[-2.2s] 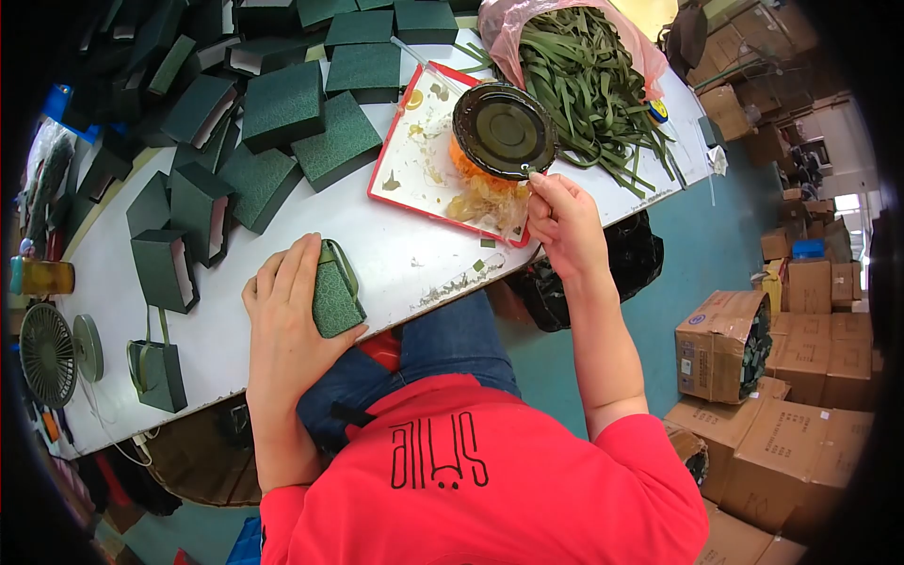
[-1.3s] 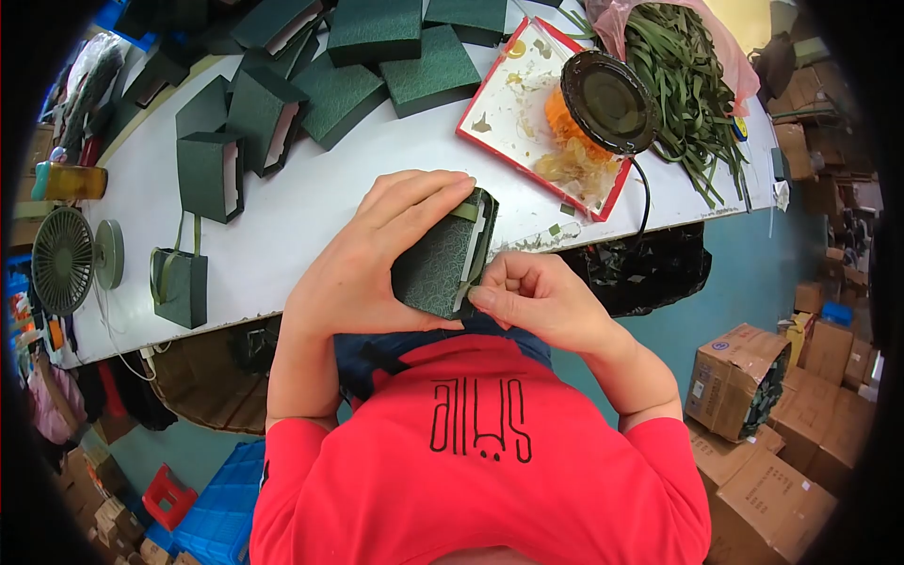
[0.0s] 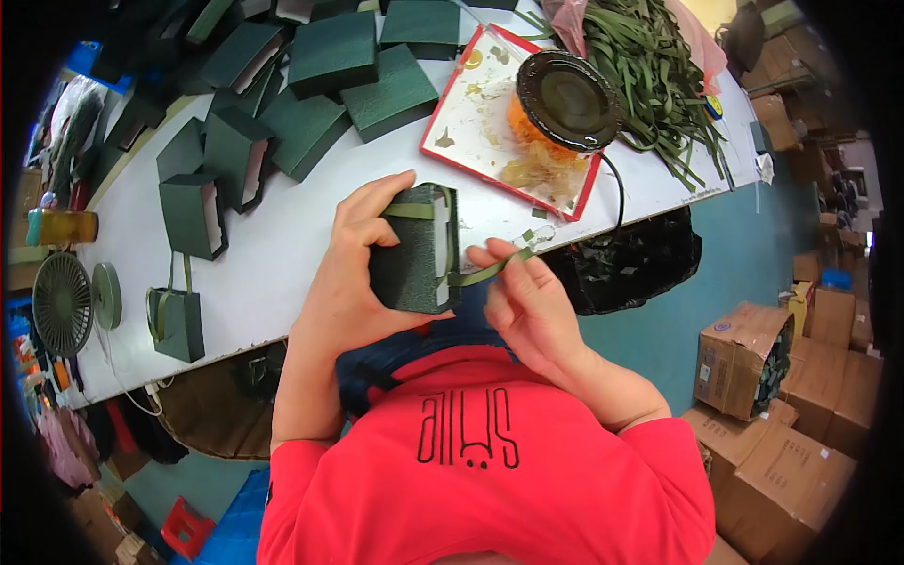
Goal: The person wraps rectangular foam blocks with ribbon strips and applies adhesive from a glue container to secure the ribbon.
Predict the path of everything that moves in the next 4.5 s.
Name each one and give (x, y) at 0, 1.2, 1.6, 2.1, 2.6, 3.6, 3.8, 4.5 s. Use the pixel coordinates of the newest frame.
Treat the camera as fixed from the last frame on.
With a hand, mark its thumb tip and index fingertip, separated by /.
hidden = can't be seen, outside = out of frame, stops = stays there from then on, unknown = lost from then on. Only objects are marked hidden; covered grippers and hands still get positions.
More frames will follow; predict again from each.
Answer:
dark green box: (415, 251) (437, 266) (439, 269) (421, 271) (425, 292) (424, 291) (420, 291) (431, 300)
olive green ribbon strip: (487, 271) (572, 255) (568, 251) (544, 296) (518, 346) (477, 298) (498, 299) (483, 315)
left hand: (443, 303)/(394, 238) (443, 319)/(412, 259) (443, 320)/(416, 258) (436, 324)/(399, 261) (436, 345)/(408, 274) (429, 335)/(412, 280) (427, 334)/(407, 282) (422, 343)/(417, 294)
right hand: (512, 259)/(482, 244) (593, 161)/(575, 174) (589, 149)/(572, 170) (553, 219)/(549, 234) (478, 274)/(494, 291) (482, 251)/(468, 267) (487, 233)/(472, 243) (468, 273)/(473, 278)

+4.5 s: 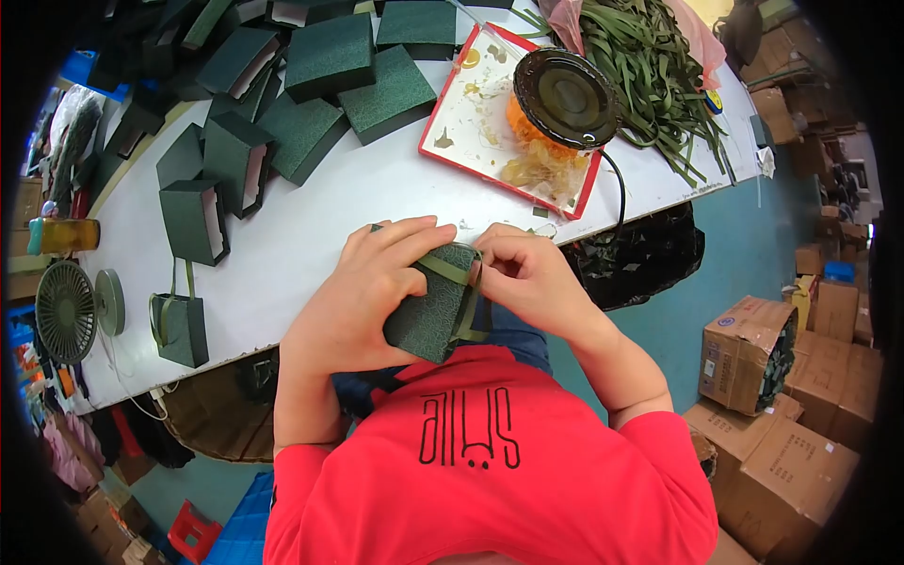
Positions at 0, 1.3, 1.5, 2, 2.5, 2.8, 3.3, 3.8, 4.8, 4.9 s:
dark green box: (432, 302) (161, 364) stops
dark green box: (194, 222) (194, 222) (203, 219) (258, 240) (410, 312) (469, 375) (460, 367) (370, 247) (393, 267) (395, 275)
olive green ribbon strip: (484, 316) hidden hidden (162, 288) stops
olive green ribbon strip: hidden hidden hidden (663, 111) (689, 193) (507, 283) (501, 285) (574, 216) (517, 247) (475, 291)
left hand: (425, 345)/(418, 296) (185, 286)/(159, 216) (205, 266)/(192, 182) (288, 266)/(217, 203) (416, 401)/(377, 220) (433, 454)/(510, 292) (436, 436)/(495, 282) (370, 284)/(352, 190) (401, 315)/(390, 204) (403, 325)/(400, 211)
right hand: (469, 274)/(475, 278) (560, 223)/(557, 212) (622, 184)/(623, 184) (655, 104)/(666, 104) (679, 214)/(675, 203) (529, 304)/(524, 293) (502, 293)/(493, 275) (604, 157)/(594, 170) (524, 247)/(523, 254) (482, 292)/(488, 297)

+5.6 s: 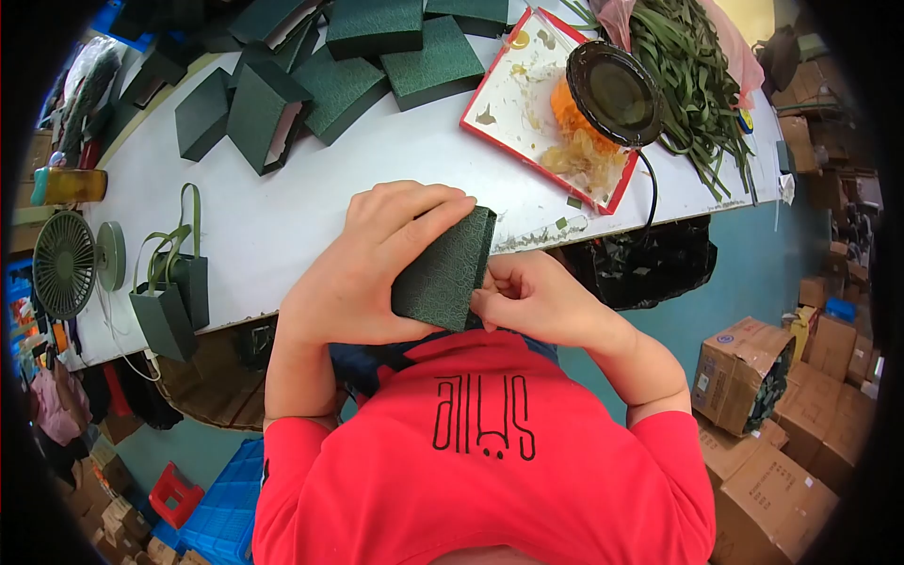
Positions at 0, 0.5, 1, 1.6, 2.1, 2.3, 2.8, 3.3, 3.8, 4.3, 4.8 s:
dark green box: (445, 267) (425, 245) (428, 256) (440, 239) (447, 241) (433, 243) (390, 240) (477, 258) (470, 254) (457, 268) (457, 276)
olive green ribbon strip: (477, 304) (473, 278) (469, 290) (482, 260) (498, 270) (522, 256) (533, 238) (569, 229) (561, 228) (538, 303) (527, 309)
left hand: (433, 308)/(468, 206) (423, 297)/(439, 183) (423, 309)/(446, 191) (433, 282)/(449, 176) (444, 292)/(453, 171) (430, 294)/(433, 178) (392, 292)/(383, 176) (463, 302)/(492, 196) (459, 299)/(482, 193) (449, 323)/(468, 189) (451, 331)/(481, 202)
right hand: (468, 299)/(492, 313) (504, 261)/(494, 246) (488, 314)/(479, 292) (485, 256)/(491, 268) (501, 283)/(475, 277) (577, 231)/(541, 209) (635, 208)/(614, 193) (643, 155)/(628, 164) (634, 146)/(622, 163) (550, 231)/(549, 245) (504, 251)/(517, 268)

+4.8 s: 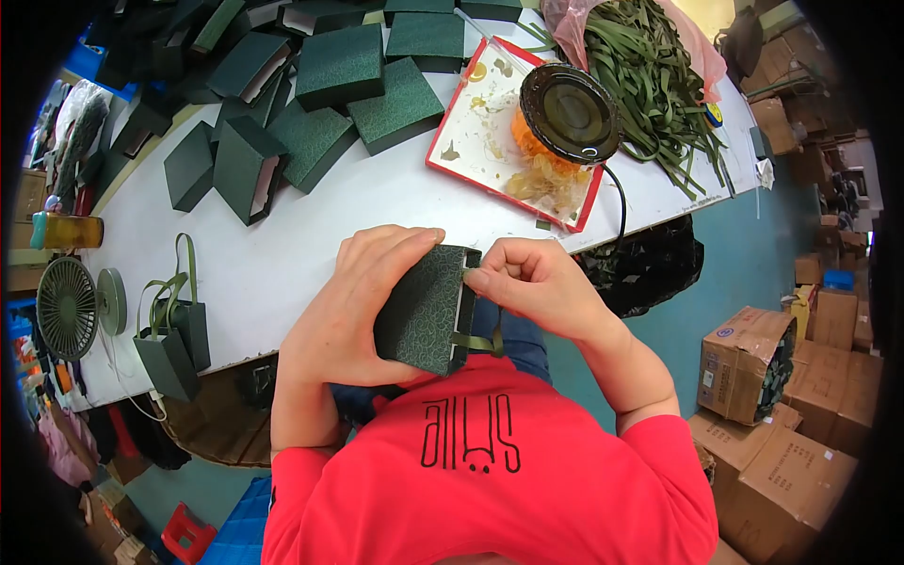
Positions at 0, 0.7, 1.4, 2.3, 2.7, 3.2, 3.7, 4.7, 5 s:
dark green box: (427, 309) (421, 302) (426, 295) (336, 255) (323, 237) (335, 240) (356, 234) (375, 229) (373, 229)
olive green ribbon strip: (497, 333) (509, 303) (510, 290) (421, 182) (342, 165) (345, 178) (348, 194) (363, 188) (360, 186)
olive green ribbon strip: hidden hidden hidden hidden hidden hidden (694, 177) (700, 262) (626, 232)
left hand: (429, 359)/(440, 241) (415, 347)/(431, 243) (416, 339)/(438, 245) (348, 287)/(329, 206) (289, 251)/(275, 245) (341, 290)/(341, 247) (364, 276)/(359, 194) (387, 266)/(382, 190) (385, 267)/(379, 192)
right hand: (470, 282)/(486, 295) (520, 232)/(501, 227) (540, 235)/(538, 241) (666, 213)/(663, 231) (676, 174)/(673, 177) (663, 144)/(664, 146) (687, 160)/(685, 162) (691, 284)/(695, 298) (627, 239)/(625, 218)

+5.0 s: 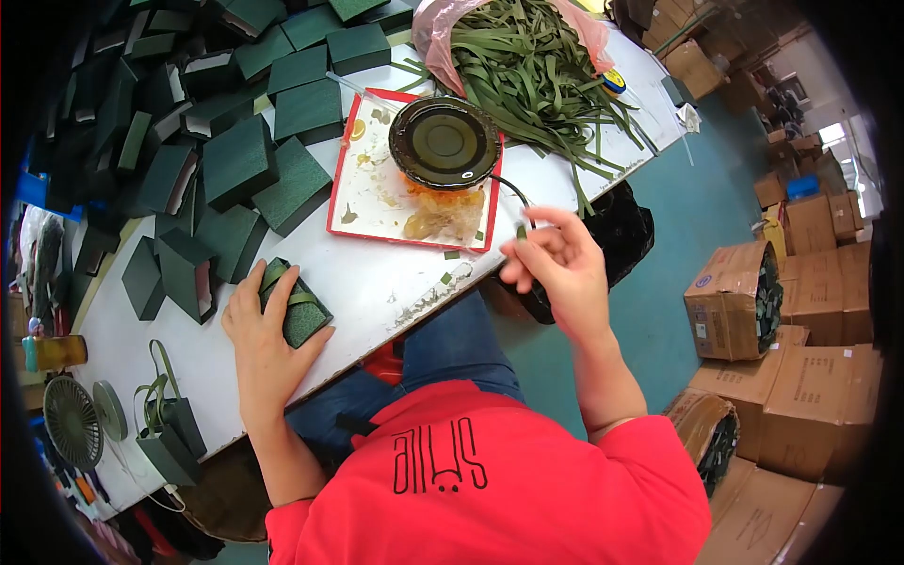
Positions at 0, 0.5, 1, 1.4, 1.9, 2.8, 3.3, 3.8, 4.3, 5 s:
dark green box: (297, 305) (295, 305) (299, 307) (303, 309) (331, 329) (319, 315) (326, 325) (296, 338) (343, 336) (360, 331)
olive green ribbon strip: (275, 271) (274, 272) (281, 292) (287, 309) (308, 327) (301, 321) (304, 335) (269, 344) (323, 343) (345, 342)
olive green ribbon strip: (520, 240) (484, 244) (484, 244) (479, 238) (387, 375) (370, 326) (408, 314) (412, 303) (432, 292) (439, 295)
right hand: (521, 247)/(516, 227) (491, 184)/(487, 195) (480, 177)/(489, 195) (480, 211)/(486, 222) (369, 352)/(389, 353) (408, 325)/(398, 321) (453, 275)/(425, 268) (502, 237)/(486, 223) (488, 201)/(481, 210) (474, 182)/(471, 202)

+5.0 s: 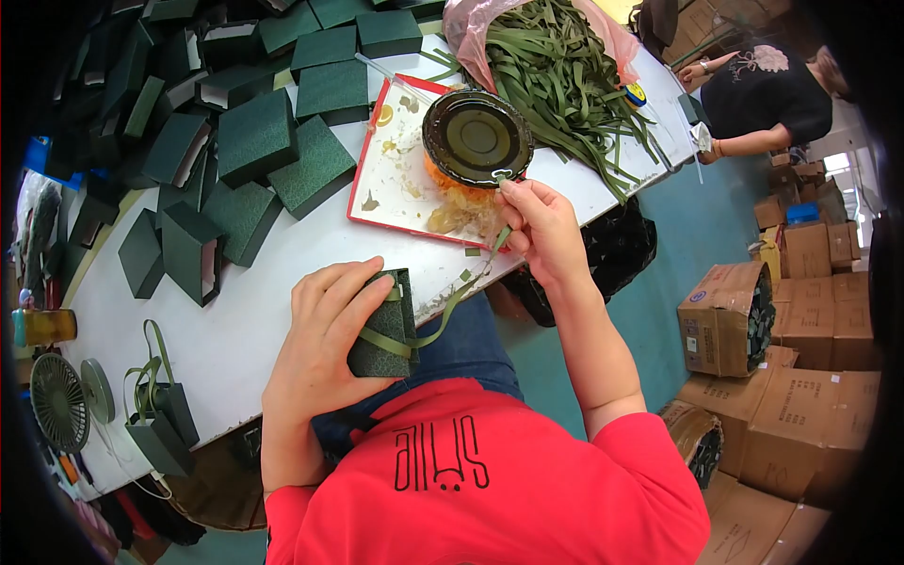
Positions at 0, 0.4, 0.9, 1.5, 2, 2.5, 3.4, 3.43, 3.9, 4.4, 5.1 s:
dark green box: (383, 325) (372, 325) (376, 343) (379, 343) (385, 347) (343, 323) (241, 348) (241, 348) (231, 348) (232, 357) (172, 415)
olive green ribbon strip: (366, 335) (349, 330) (352, 340) (362, 341) (370, 345) (318, 320) (225, 325) (225, 325) (215, 323) hidden hidden
olive green ribbon strip: (462, 292) (447, 330) (457, 350) (448, 356) (446, 352) (444, 303) (291, 267) (292, 267) (276, 262) (281, 273) (158, 336)
left hand: (393, 366)/(389, 283) (385, 366)/(374, 274) (386, 382)/(381, 283) (387, 378)/(393, 291) (392, 378)/(395, 291) (362, 367)/(348, 288) (264, 374)/(236, 318) (264, 374)/(236, 318) (254, 370)/(224, 318) (264, 372)/(229, 329) (188, 401)/(158, 398)
right hand: (507, 181)/(501, 201) (482, 246)/(481, 257) (412, 307)/(426, 319) (418, 303)/(420, 321) (416, 304)/(415, 316) (517, 238)/(507, 234) (666, 192)/(657, 192) (665, 191)/(655, 190) (649, 190)/(647, 193) (640, 178)/(644, 177) (685, 178)/(685, 171)

